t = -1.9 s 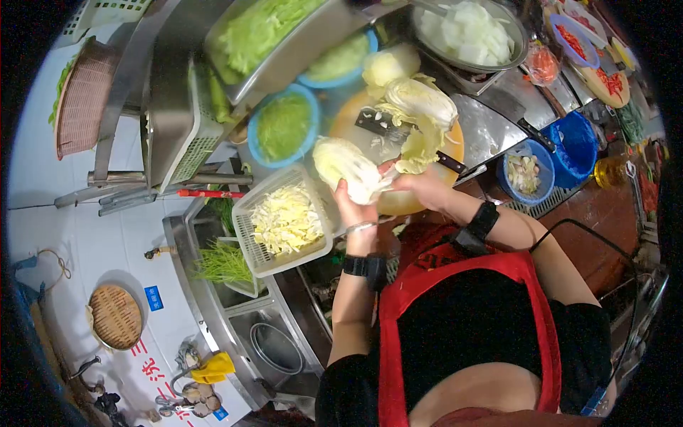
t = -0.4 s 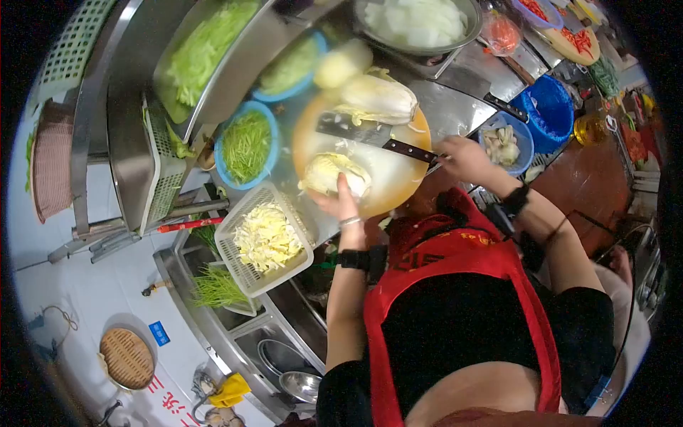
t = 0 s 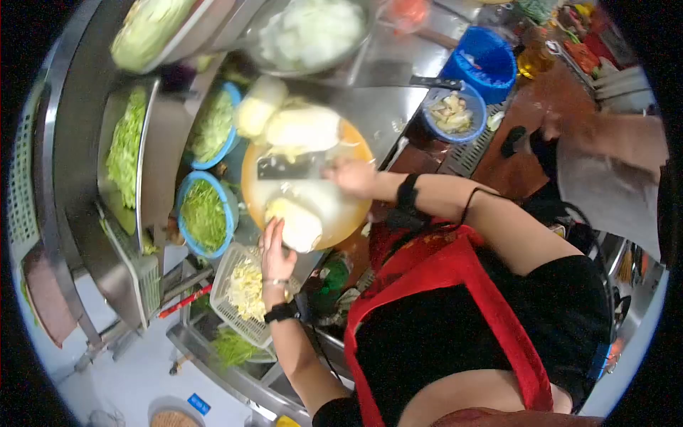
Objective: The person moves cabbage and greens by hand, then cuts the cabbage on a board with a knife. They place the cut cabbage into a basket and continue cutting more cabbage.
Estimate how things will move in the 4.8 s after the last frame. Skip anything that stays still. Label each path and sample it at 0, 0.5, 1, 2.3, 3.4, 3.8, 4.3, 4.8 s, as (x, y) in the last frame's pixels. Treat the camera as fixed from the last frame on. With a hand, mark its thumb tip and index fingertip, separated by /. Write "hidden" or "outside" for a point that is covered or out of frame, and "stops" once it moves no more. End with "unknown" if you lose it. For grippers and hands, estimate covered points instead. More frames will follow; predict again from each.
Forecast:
cleaver with black handle: (302, 167) (288, 206) (285, 227) (282, 200) (444, 65) (490, 51) (393, 122) (329, 172)
pale napa cabbage: (295, 224) (306, 218) (300, 214) (300, 213) (282, 220) (282, 220) (282, 220) (293, 204)
white cabbage root end: hidden hidden hidden (285, 173) (344, 174) (383, 168) hidden hidden
left hand: (292, 250)/(285, 222) (317, 229)/(295, 226) (305, 227)/(288, 229) (315, 220)/(286, 222) (348, 174)/(326, 169) (387, 160)/(374, 159) (319, 212)/(289, 223) (293, 220)/(269, 211)
right hand: (341, 184)/(330, 174) (362, 201)/(358, 187) (372, 206)/(353, 196) (341, 196)/(341, 187) (469, 128)/(473, 126) (504, 127)/(505, 122) (448, 143)/(450, 135) (395, 172)/(393, 158)

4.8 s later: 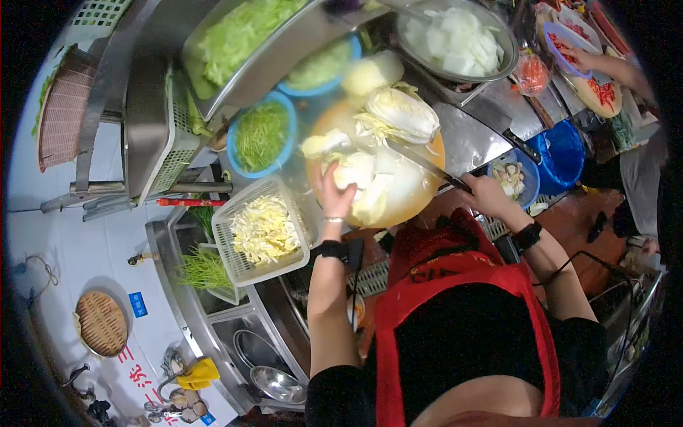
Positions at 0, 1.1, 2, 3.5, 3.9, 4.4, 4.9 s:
cleaver with black handle: (419, 161) (369, 156) (350, 163) (435, 114) (408, 163) (411, 169) (418, 163)
pale cabbage leaf section: (372, 202) (372, 202) (372, 202) (399, 174) (365, 207) stops
left hand: (350, 185)/(334, 165) (355, 179)/(330, 174) (357, 176)/(340, 174) (386, 179)/(386, 167) (326, 209)/(341, 193) (345, 222)/(354, 203) (335, 183)/(334, 163)
right hand: (461, 196)/(464, 184) (417, 171)/(422, 160) (391, 170)/(393, 162) (457, 160)/(463, 156) (455, 190)/(462, 181) stops

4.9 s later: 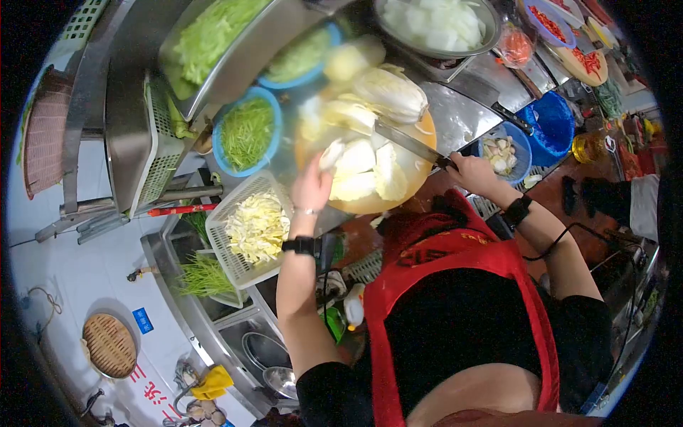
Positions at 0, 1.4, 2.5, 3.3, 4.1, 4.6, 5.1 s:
cleaver with black handle: (409, 143) (410, 140) (415, 143) (416, 144) (425, 153) (420, 144) (415, 144)
left hand: (327, 172)/(324, 151) (353, 206)/(350, 195) (336, 137)/(330, 113) (360, 183)/(348, 145) (376, 173)/(362, 141) (373, 182)/(344, 155) (366, 174)/(346, 155)
right hand: (450, 170)/(458, 163) (448, 170)/(456, 163) (450, 174)/(455, 171) (451, 177)/(454, 174) (448, 177)/(449, 173) stops

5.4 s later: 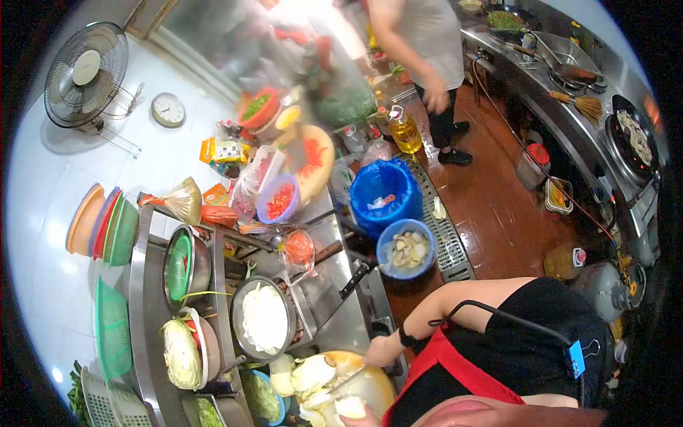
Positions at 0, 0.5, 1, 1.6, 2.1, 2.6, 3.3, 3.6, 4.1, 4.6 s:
cleaver with black handle: (346, 380) (345, 380) (347, 380) (347, 380) (345, 379) (346, 381) (337, 401) (340, 404) (341, 410) (340, 414)
left hand: (362, 404)/(345, 409) (355, 409)/(346, 412) (343, 425)/(341, 426) (333, 425)/outside (369, 406)/(335, 414) (366, 405)/(338, 413) (368, 407)/(346, 419) (367, 408)/(347, 418) (367, 408)/(347, 419) (372, 411)/(350, 422)
right hand: (374, 364)/(378, 362) (374, 363)/(375, 360) (376, 363)/(374, 359) (377, 363)/(374, 359) (377, 363)/(373, 358) (380, 363)/(376, 361) (361, 387)/(356, 379) (357, 388)/(353, 382) (360, 393)/(355, 388) (358, 394)/(354, 389)

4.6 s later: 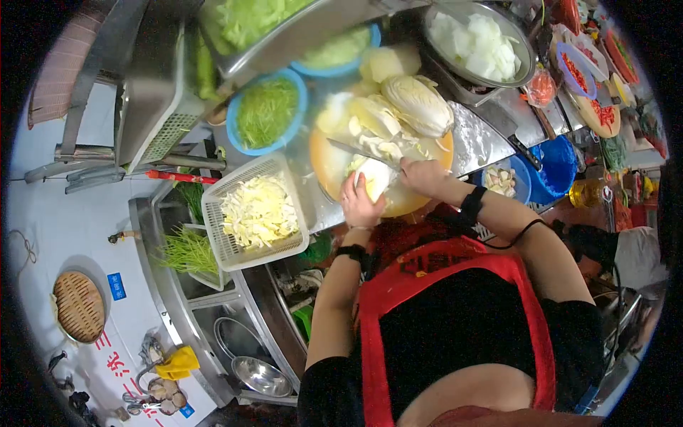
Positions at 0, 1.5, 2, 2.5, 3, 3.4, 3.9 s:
cleaver with black handle: (365, 155) (371, 155) (383, 150) (368, 142) (364, 152) (357, 149) (357, 158)
right hand: (407, 175)/(412, 168) (408, 179)/(403, 172) (417, 179)/(411, 170) (410, 171)/(414, 165) (400, 175)/(404, 169) (399, 176)/(402, 170) (394, 179)/(398, 173)

